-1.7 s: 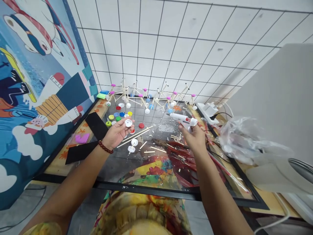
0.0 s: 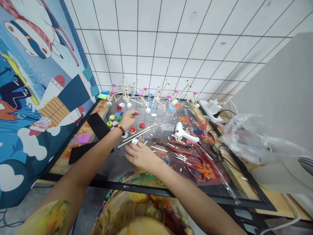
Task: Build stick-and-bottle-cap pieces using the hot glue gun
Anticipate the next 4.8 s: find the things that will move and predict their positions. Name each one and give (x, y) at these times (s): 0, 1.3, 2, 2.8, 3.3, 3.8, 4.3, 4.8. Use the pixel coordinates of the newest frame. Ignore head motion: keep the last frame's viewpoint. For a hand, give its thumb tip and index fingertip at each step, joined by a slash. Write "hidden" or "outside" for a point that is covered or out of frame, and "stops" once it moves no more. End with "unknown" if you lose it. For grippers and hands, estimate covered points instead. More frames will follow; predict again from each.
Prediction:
white hot glue gun: (182, 132) (179, 127) (189, 116) (169, 125) (168, 126) (171, 125) (168, 126) (168, 126)
left hand: (137, 117)/(141, 115) (152, 123)/(150, 114) (153, 122)/(151, 114) (154, 124)/(152, 119) (154, 125)/(153, 120) stops
right hand: (129, 157)/(127, 155) (186, 133)/(184, 127) (187, 122)/(187, 117) (169, 130)/(167, 127) (168, 131)/(166, 127) (170, 130)/(168, 126) (168, 131)/(166, 128) (169, 131)/(166, 129)

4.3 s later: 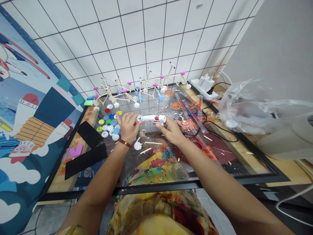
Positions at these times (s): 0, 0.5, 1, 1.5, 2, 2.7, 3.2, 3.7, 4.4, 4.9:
white hot glue gun: (156, 119) (156, 119) (156, 119) (170, 107) (165, 111) (159, 115) (157, 116) (157, 117) (156, 117) (180, 103)
white bottle cap: (139, 119) (139, 119) (140, 118) (134, 115) (131, 114) (133, 116) (137, 116) (138, 116) (138, 116) (131, 114)
left hand: (143, 121)/(140, 117) (143, 122)/(140, 118) (143, 121)/(141, 117) (136, 118)/(134, 112) (133, 116)/(130, 111) (134, 116)/(132, 111) (136, 116)/(136, 112) (138, 117)/(137, 113) (140, 120)/(136, 113) (131, 113)/(129, 112)
right hand: (156, 124)/(155, 121) (156, 124)/(155, 122) (156, 124)/(155, 121) (167, 114)/(166, 107) (163, 117)/(162, 112) (158, 121)/(156, 116) (157, 122)/(155, 117) (156, 123)/(154, 120) (156, 123)/(154, 119) (174, 110)/(175, 105)

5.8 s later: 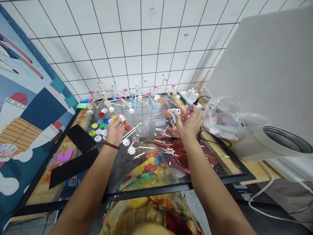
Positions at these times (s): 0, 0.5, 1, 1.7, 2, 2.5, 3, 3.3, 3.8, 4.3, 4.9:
white bottle cap: (122, 118) (121, 118) (129, 121) (135, 124) (140, 127) (140, 127) (134, 123) (136, 123) (138, 124) (142, 126) (141, 125)
white bottle cap with short stick: (132, 150) (132, 150) (135, 144) (147, 128) (146, 128) (149, 127) (147, 126) (147, 125) (146, 128) stops
left hand: (122, 117)/(120, 116) (120, 117)/(120, 116) (128, 120)/(128, 117) (136, 126)/(136, 121) (140, 129)/(141, 124) (140, 129)/(140, 124) (136, 125)/(137, 119) (137, 125)/(137, 121) (138, 126)/(139, 119) (143, 129)/(144, 122) (142, 128)/(143, 122)
right hand: (174, 115)/(187, 107) (138, 150)/(135, 145) (138, 144)/(139, 144) (148, 126)/(149, 127) (146, 127)/(147, 126) (146, 128)/(148, 125) (145, 130)/(147, 123) (145, 130)/(147, 123) (145, 132)/(145, 124) (146, 132)/(144, 123) (149, 130)/(145, 125)

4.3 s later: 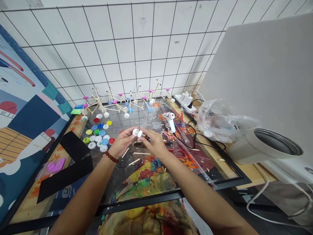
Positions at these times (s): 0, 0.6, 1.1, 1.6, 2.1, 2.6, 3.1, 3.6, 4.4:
left hand: (136, 135)/(138, 128) (135, 134)/(137, 128) (141, 137)/(140, 130) (140, 138)/(137, 130) (140, 139)/(138, 127) (141, 140)/(139, 129) (143, 141)/(140, 131) (140, 137)/(138, 128) (139, 134)/(141, 129)
right hand: (140, 138)/(138, 129) (143, 136)/(139, 131) (142, 133)/(141, 131) (142, 134)/(141, 131) (143, 133)/(141, 133) (143, 134)/(140, 135) (143, 134)/(140, 136) (146, 132)/(142, 131) (142, 137)/(141, 131)

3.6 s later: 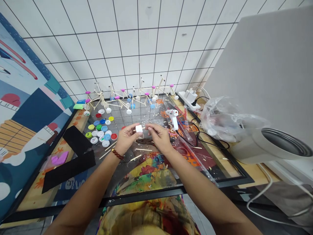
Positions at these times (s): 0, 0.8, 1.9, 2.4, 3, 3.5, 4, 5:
left hand: (143, 133)/(140, 124) (141, 130)/(143, 126) (139, 132)/(140, 126) (140, 129)/(138, 124) (137, 127)/(138, 126) (139, 128)/(140, 125) (143, 133)/(141, 126) (143, 134)/(142, 127)
right hand: (148, 128)/(144, 128) (145, 133)/(144, 127) (143, 133)/(145, 126) stops

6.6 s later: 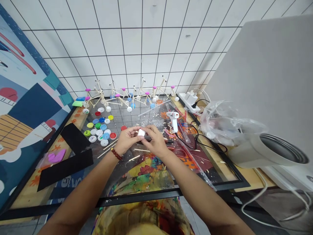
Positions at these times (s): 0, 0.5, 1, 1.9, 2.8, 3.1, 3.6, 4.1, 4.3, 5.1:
white bottle cap: (140, 133) (140, 132) (141, 132) (141, 132) (132, 132) (135, 133) stops
white bottle cap with short stick: (143, 133) (143, 133) (144, 133) (144, 132) (134, 134) (137, 133) stops
long translucent glue stick: (154, 108) (154, 108) (154, 108) (154, 108) (154, 108) (157, 103) (156, 102) (201, 119) (188, 113) (183, 100)
left hand: (145, 138)/(142, 128) (143, 136)/(142, 128) (144, 135)/(144, 128) (146, 136)/(141, 127) (134, 132)/(134, 131) (143, 114)/(144, 113) (140, 107)/(141, 110) (138, 108)/(138, 108) (155, 115)/(152, 112) (171, 112)/(172, 114)
right hand: (142, 137)/(139, 129) (143, 137)/(139, 128) (143, 137)/(141, 129) (145, 136)/(143, 129) (150, 131)/(146, 124) (166, 133)/(161, 131) (173, 114)/(168, 105) (185, 110)/(182, 112) (185, 120)/(188, 121) (181, 107)/(185, 105)

